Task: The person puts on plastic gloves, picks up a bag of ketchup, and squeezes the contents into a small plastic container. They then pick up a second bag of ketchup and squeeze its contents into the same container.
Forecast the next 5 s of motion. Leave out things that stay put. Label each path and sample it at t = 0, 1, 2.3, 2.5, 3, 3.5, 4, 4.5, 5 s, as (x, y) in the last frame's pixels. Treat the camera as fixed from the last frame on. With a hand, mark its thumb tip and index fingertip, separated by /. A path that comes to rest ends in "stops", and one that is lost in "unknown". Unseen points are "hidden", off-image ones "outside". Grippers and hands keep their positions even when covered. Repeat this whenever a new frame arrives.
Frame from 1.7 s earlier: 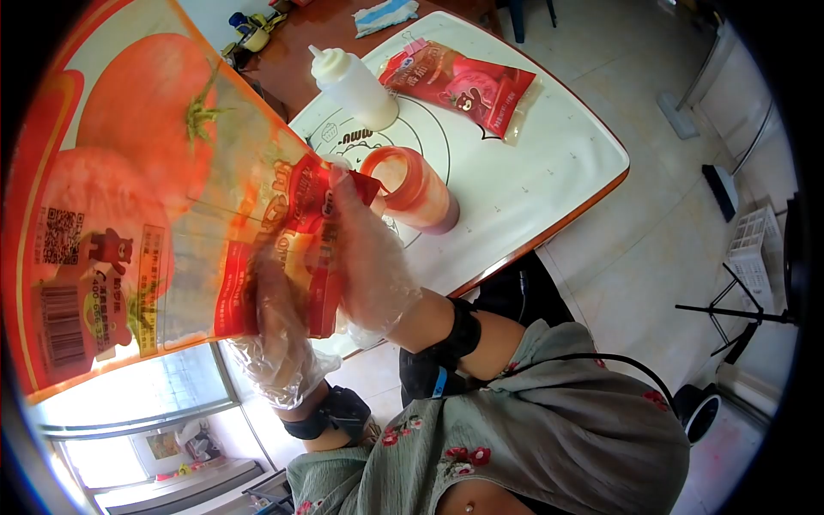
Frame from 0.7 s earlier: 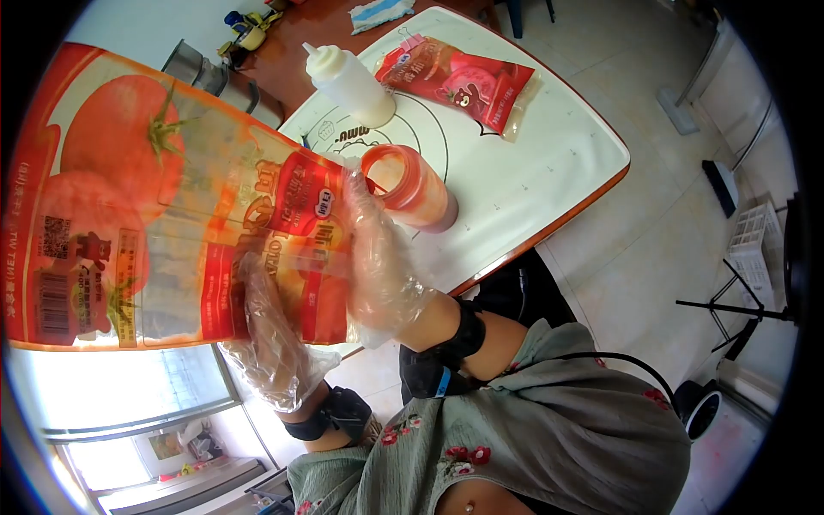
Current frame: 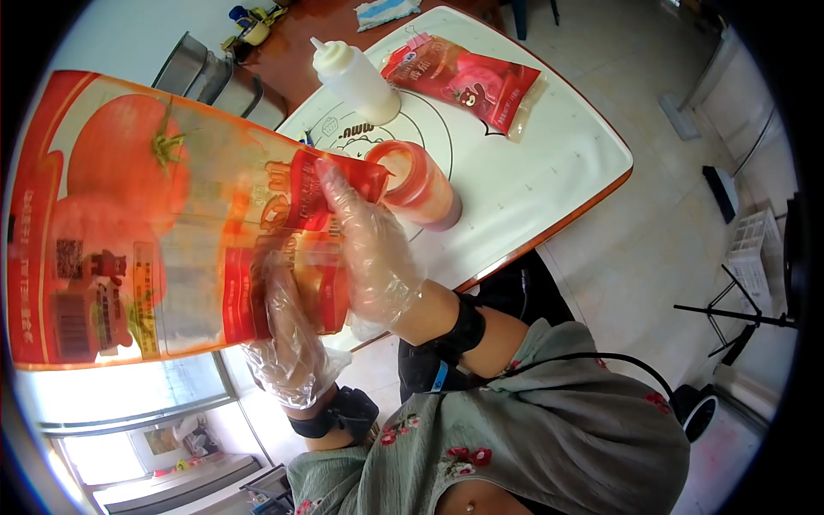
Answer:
large ketchup pouch with tomato print: (183, 229) (185, 226) (199, 288) (191, 289) (184, 317) (191, 317) (190, 334) (182, 317) (165, 342)
left hand: (281, 291)/(255, 267) (268, 294)/(230, 266) (224, 326)/(197, 309) (221, 323)/(214, 308) (237, 349)/(210, 327) (190, 384)/(198, 344) (203, 355)/(208, 322) (215, 353)/(209, 331) (216, 341)/(211, 328)
right hand: (337, 168)/(302, 179) (366, 157)/(323, 168) (276, 300)/(268, 244) (274, 287)/(270, 229) (239, 382)/(219, 332) (252, 289)/(252, 277) (222, 365)/(212, 346) (261, 308)/(257, 298) (271, 311)/(275, 335)

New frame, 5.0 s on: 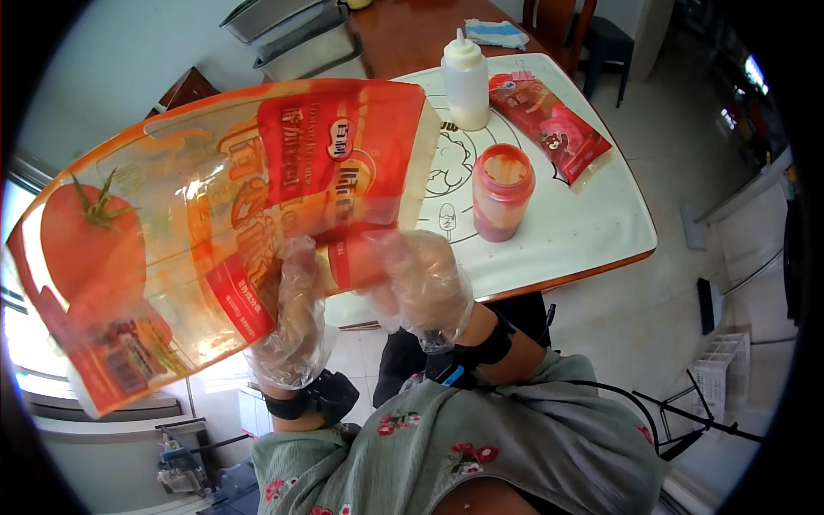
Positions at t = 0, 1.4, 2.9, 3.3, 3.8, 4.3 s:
large ketchup pouch with tomato print: (219, 225) (241, 223) (318, 118) (329, 90) (323, 103) (321, 96)
left hand: (296, 249)/(294, 232) (336, 261)/(330, 239) (338, 201)/(325, 173) (329, 193)/(316, 170) (323, 195)/(310, 173) (323, 199)/(308, 177)
right hand: (384, 240)/(354, 270) (355, 230)/(346, 200) (482, 166)/(457, 160) (470, 150)/(440, 136) (494, 146)/(441, 141) (504, 154)/(455, 136)

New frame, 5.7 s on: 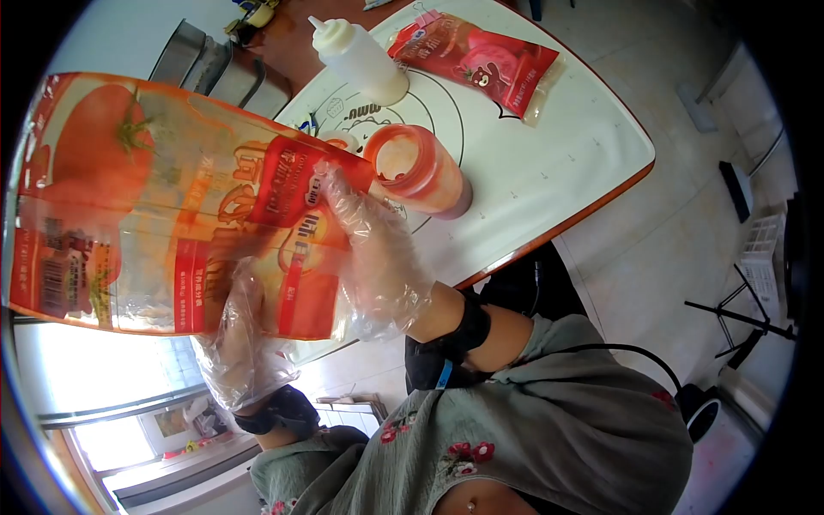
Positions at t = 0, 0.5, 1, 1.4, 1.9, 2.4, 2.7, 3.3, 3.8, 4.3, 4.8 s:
large ketchup pouch with tomato print: (178, 212) (190, 255) (132, 173) (161, 68) (189, 45) (216, 33) (239, 21) outside (269, 1) outside outside
left hand: (232, 285)/(221, 266) (230, 303)/(222, 279) (149, 241)/(139, 212) (150, 132)/(168, 88) (121, 87)/(150, 47) (116, 77)/(150, 41) (144, 67)/(172, 40) (159, 51)/(191, 34) (162, 45)/(190, 43) (208, 51)/(195, 28) (198, 18)/(224, 14)
right hand: (337, 168)/(309, 174) (274, 248)/(268, 225) (220, 260)/(232, 108) (199, 92)/(221, 83) (246, 113)/(261, 103) (330, 127)/(325, 115) (346, 143)/(345, 126) (298, 135)/(284, 87) (332, 157)/(313, 125) (269, 155)/(259, 108) (330, 155)/(304, 107)

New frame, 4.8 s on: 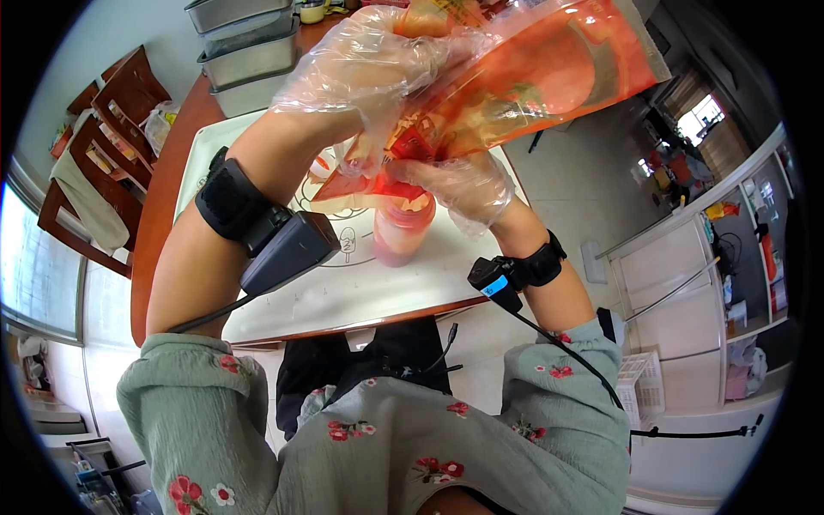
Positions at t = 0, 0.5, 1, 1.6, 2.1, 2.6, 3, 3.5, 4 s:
large ketchup pouch with tomato print: (496, 84) (492, 87) (470, 75) (510, 91) (510, 84) (511, 85) (508, 89) (499, 83) (481, 80)
left hand: (459, 51)/(451, 55) (476, 56)/(460, 54) (395, 82)/(406, 22) (349, 119)/(358, 118) (362, 128)/(367, 119) (378, 140)/(379, 127) (387, 147)/(385, 136) (410, 163)/(407, 134) (396, 178)/(388, 131)
right hand: (392, 172)/(392, 130) (393, 190)/(395, 145) (420, 135)/(413, 105) (447, 129)/(435, 120) (450, 128)/(451, 100) (460, 123)/(454, 103) (455, 127)/(460, 91) (455, 116)/(452, 98) (437, 133)/(433, 131)

